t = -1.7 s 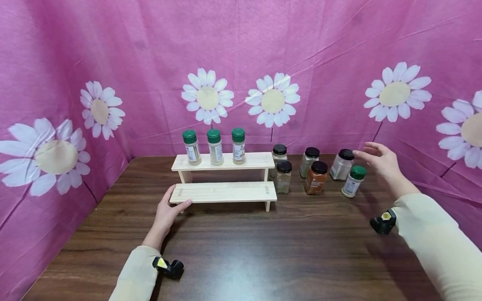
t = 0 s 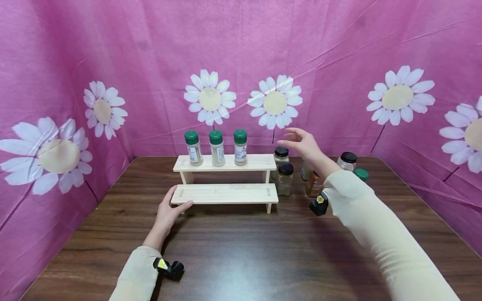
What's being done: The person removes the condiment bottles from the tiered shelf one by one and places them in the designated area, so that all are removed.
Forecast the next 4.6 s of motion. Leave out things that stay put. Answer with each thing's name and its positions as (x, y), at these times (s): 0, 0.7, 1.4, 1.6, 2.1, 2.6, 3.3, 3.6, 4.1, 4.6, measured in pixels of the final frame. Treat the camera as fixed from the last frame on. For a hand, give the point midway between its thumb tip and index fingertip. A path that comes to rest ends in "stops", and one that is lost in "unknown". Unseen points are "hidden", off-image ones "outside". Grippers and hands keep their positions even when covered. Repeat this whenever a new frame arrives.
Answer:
green-capped spice bottle: (240, 147) (240, 147) (240, 147) (241, 147) (241, 148) (246, 149) (263, 156) (269, 159) (283, 170) (291, 181)
right hand: (287, 135) (259, 141) (243, 142) (241, 142) (241, 142) (246, 143) (265, 150) (272, 153) (287, 164) (295, 177)

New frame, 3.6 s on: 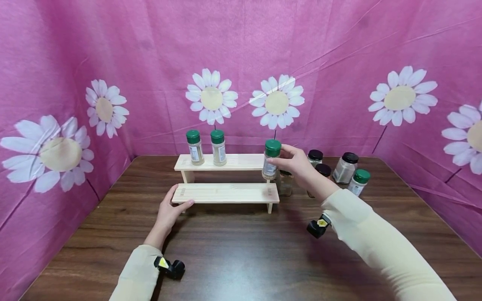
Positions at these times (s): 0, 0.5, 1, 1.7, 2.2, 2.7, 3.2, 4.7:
green-capped spice bottle: (271, 159) (285, 170) (293, 180) (293, 191) (290, 195) (290, 197) stops
right hand: (274, 153) (289, 164) (297, 177) (296, 188) (294, 193) (294, 195) (294, 196) (294, 179)

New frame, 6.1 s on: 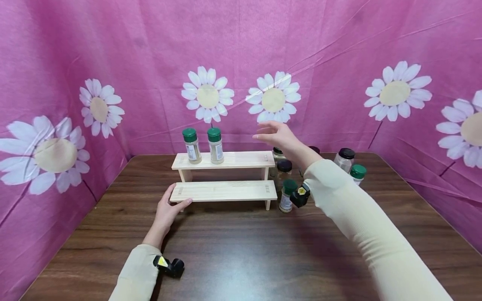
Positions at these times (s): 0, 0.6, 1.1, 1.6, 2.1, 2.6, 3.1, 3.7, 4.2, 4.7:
green-capped spice bottle: (215, 145) (215, 145) (215, 145) (216, 146) (216, 146) (223, 146) (233, 140) (250, 142) (274, 143) (297, 144)
right hand: (260, 130) (234, 133) (222, 139) (216, 140) (216, 140) (223, 138) (234, 133) (252, 135) (276, 135) (300, 136)

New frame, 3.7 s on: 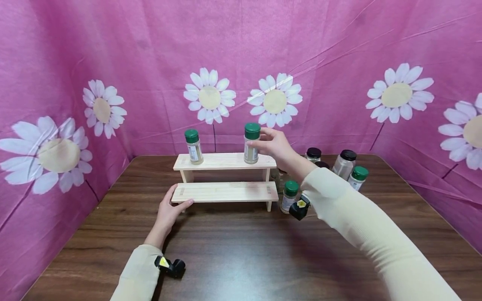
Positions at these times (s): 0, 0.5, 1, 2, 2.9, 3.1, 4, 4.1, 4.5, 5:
green-capped spice bottle: (252, 143) (275, 144) (299, 145) (324, 167) (328, 189) (328, 192) (328, 198) stops
right hand: (254, 136) (278, 137) (302, 138) (331, 161) (336, 185) (337, 189) (336, 195) stops

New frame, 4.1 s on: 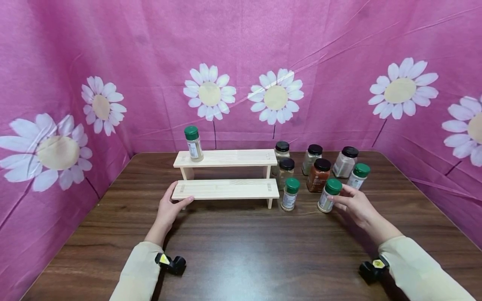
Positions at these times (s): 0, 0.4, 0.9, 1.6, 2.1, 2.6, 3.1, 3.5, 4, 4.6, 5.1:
right hand: (337, 193) (337, 194) (338, 191) (336, 171) (327, 151) (304, 135) (275, 127) (250, 126) (224, 133) (207, 137) (199, 137)

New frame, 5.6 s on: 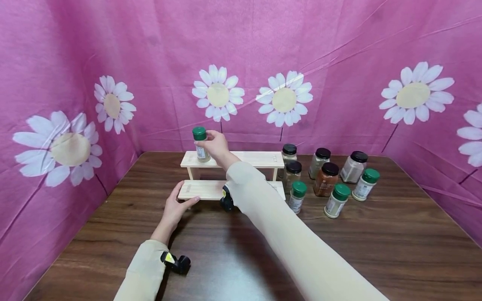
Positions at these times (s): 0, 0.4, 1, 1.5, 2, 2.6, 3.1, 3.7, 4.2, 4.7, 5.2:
green-capped spice bottle: (201, 145) (202, 145) (204, 145) (211, 140) (229, 136) (260, 138) (289, 139) (320, 141) (352, 145) (379, 162) (384, 182)
right hand: (202, 136) (201, 138) (203, 137) (210, 133) (230, 128) (263, 131) (293, 132) (326, 134) (360, 139) (388, 158) (399, 180)

